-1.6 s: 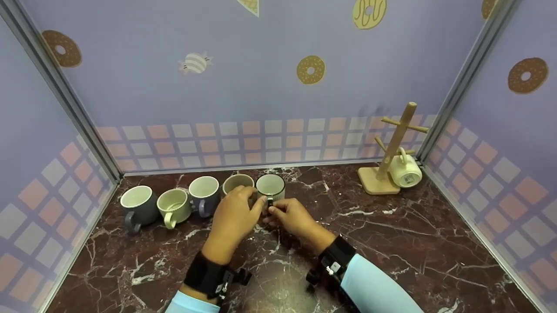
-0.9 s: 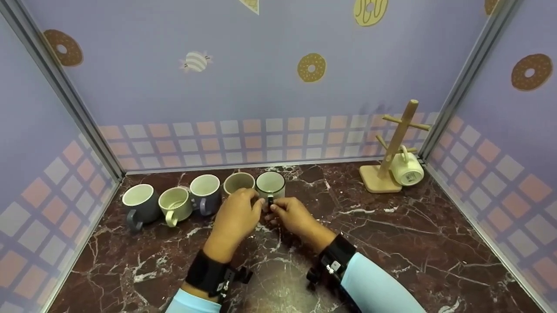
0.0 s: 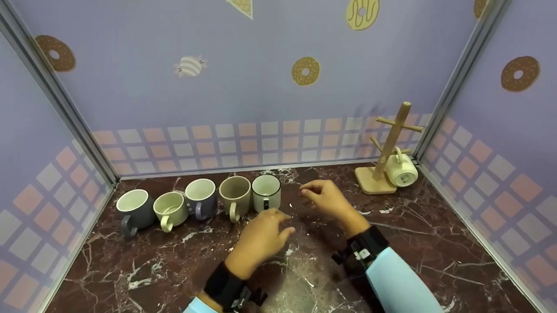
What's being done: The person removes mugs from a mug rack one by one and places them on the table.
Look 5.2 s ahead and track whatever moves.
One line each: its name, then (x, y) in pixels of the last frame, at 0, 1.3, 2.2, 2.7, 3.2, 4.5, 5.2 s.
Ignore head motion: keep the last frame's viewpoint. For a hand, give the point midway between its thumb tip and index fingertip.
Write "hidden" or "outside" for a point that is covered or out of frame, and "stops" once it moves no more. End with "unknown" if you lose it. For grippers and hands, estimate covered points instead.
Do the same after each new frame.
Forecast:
cream mug with ring handle: (401, 170) (401, 170) (401, 170) (401, 170) (401, 170) (401, 170) (389, 180)
left hand: (289, 220) (330, 257) (328, 261) (329, 261) (334, 256) (343, 253) (342, 254)
right hand: (298, 188) (402, 102) (398, 104) (403, 104) (401, 103) (411, 170) (393, 176)

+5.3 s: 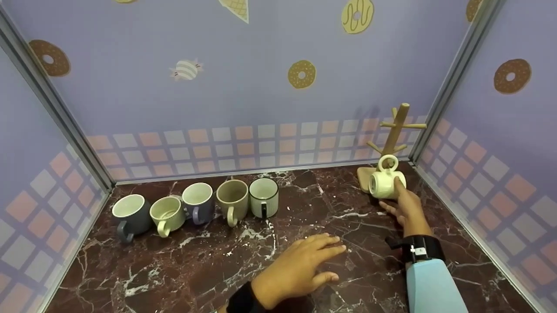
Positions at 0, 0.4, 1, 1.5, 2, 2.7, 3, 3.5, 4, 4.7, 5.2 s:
cream mug with ring handle: (387, 184) (387, 181) (395, 184) (392, 185) (355, 188) (301, 214) (297, 212) (287, 201) (279, 198) (286, 183) (302, 185)
left hand: (340, 257) (338, 256) (335, 251) (324, 239) (308, 221) (290, 202) (287, 200) (277, 194) (271, 194) (257, 185) (271, 193)
right hand: (390, 178) (392, 175) (399, 174) (397, 170) (361, 168) (305, 191) (303, 189) (304, 188) (306, 199) (313, 193) (309, 193)

